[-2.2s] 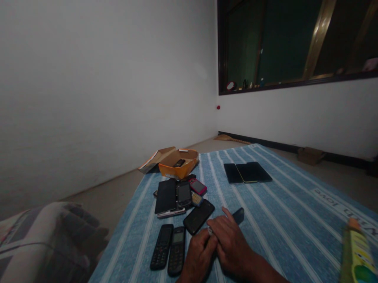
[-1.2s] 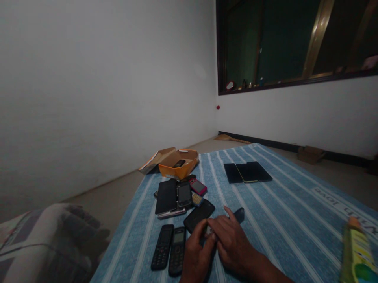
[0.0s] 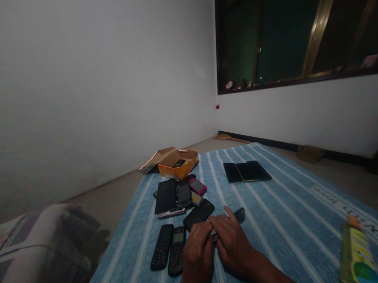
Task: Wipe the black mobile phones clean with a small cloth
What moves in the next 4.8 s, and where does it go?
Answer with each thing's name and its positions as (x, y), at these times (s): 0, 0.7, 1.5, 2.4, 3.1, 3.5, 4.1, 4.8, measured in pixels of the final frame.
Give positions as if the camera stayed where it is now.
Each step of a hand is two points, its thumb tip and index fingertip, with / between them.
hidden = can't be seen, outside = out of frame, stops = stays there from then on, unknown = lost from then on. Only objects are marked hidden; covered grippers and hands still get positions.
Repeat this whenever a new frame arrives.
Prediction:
left hand: (210, 235)/(217, 226) (208, 233)/(214, 236) (205, 232)/(213, 228) (207, 234)/(208, 226) (215, 235)/(216, 244) (215, 236)/(216, 246) (216, 238)/(220, 244) (217, 235)/(219, 248)
right hand: (220, 240)/(206, 223) (219, 241)/(205, 225) (221, 240)/(205, 220) (220, 240)/(207, 232) (219, 242)/(208, 237) (215, 243)/(208, 238) (220, 233)/(216, 236) (217, 236)/(215, 240)

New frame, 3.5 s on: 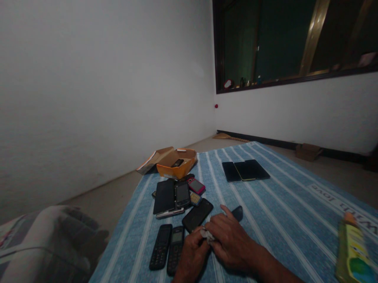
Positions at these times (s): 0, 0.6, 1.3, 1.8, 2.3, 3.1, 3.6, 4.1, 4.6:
slim black smartphone: (237, 214) (240, 212) (241, 216) (220, 231) (225, 227) (226, 225) (218, 232) (241, 216) (224, 229)
small white cloth: (207, 234) (215, 231) (212, 234) (229, 224) (242, 214) (247, 209) (223, 224) (213, 234) (234, 214)
right hand: (214, 242)/(206, 237) (219, 232)/(214, 235) (216, 235)/(214, 239) (228, 223)/(227, 228) (240, 213)/(241, 221) (244, 212)/(241, 211) (224, 225)/(218, 224) (213, 235)/(213, 239) (232, 215)/(232, 220)

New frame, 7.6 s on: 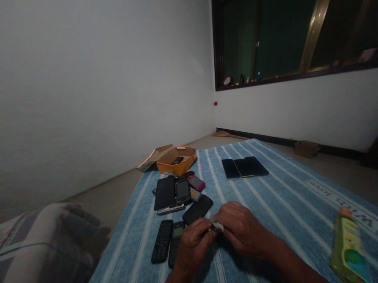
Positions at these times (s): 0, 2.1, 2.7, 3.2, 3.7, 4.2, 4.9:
slim black smartphone: (216, 233) (217, 219) (215, 225) (215, 226) (219, 223) stops
small white cloth: (218, 226) (227, 215) (219, 222) (218, 224) (229, 214) stops
left hand: (216, 229)/(219, 237) (213, 227)/(214, 227) (212, 225)/(216, 227) (212, 226)/(216, 230) (211, 224)/(215, 226) (209, 222)/(214, 225) (210, 226)/(211, 221)
right hand: (220, 227)/(219, 232) (228, 216)/(228, 221) (224, 222)/(222, 227) (219, 224)/(221, 229) (228, 214)/(230, 220) stops

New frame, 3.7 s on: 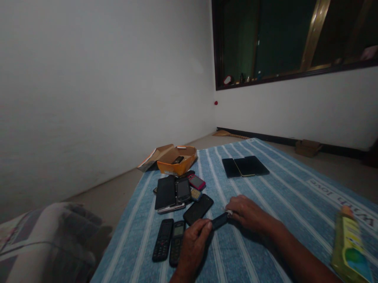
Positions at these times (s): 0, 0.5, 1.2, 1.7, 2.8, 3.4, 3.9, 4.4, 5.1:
left hand: (211, 223)/(215, 225) (210, 221)/(214, 223) (210, 225)/(211, 220) (212, 225)/(212, 220) (212, 227)/(212, 219) (212, 231)/(212, 219) (207, 224)/(207, 221) (204, 222)/(206, 220) (205, 222)/(206, 222)

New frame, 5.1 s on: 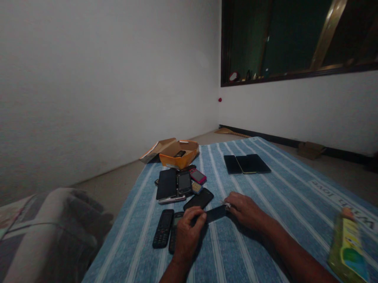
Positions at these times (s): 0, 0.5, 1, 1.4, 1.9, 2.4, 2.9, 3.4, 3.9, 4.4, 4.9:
slim black smartphone: (216, 214) (216, 214) (210, 219) (212, 216) (217, 213) (220, 212) (220, 212) (222, 210) (218, 214) (215, 222) (213, 223)
small white cloth: (227, 206) (227, 206) (209, 215) (218, 210) (230, 203) (237, 199) (238, 199) (239, 195) (225, 208) (216, 213) (212, 213)
left hand: (204, 214)/(205, 214) (204, 213)/(205, 215) (205, 214)/(206, 217) (205, 213)/(206, 216) (205, 213)/(206, 216) (204, 214)/(206, 216) (204, 214)/(206, 216) (207, 216)/(210, 219) (211, 218)/(215, 218) (211, 213)/(217, 213) (211, 210)/(215, 217)
right hand: (227, 206)/(226, 211) (226, 206)/(226, 211) (215, 215)/(211, 218) (219, 211)/(218, 212) (229, 205)/(228, 210) (234, 204)/(233, 207) (233, 204)/(232, 206) (234, 197)/(231, 198) (223, 210)/(221, 214) (215, 216)/(209, 221) (213, 214)/(208, 217)

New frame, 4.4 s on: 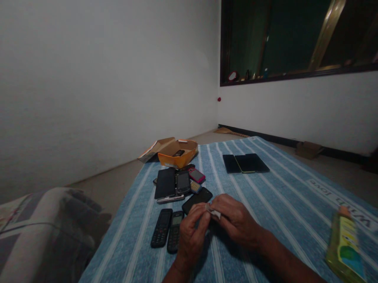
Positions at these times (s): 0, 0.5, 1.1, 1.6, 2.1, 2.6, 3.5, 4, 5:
slim black smartphone: (214, 222) (211, 223) (212, 219) (210, 213) (208, 212) (216, 206) (213, 216) (216, 213) (209, 220)
small white cloth: (214, 212) (211, 212) (212, 208) (220, 198) (220, 207) (227, 203) (216, 213) (226, 205) (209, 213)
left hand: (209, 212)/(216, 212) (210, 209)/(213, 216) (208, 209)/(212, 210) (203, 206)/(207, 207) (199, 204)/(203, 203) (205, 209)/(210, 210) (208, 213)/(213, 219) (207, 211)/(212, 215) (207, 212)/(213, 218)
right hand: (214, 216)/(207, 220) (212, 214)/(206, 216) (215, 210)/(205, 210) (215, 202)/(211, 201) (214, 209)/(217, 215) (225, 204)/(224, 210) (217, 214)/(219, 218) (225, 207)/(226, 210) (211, 215)/(207, 214)

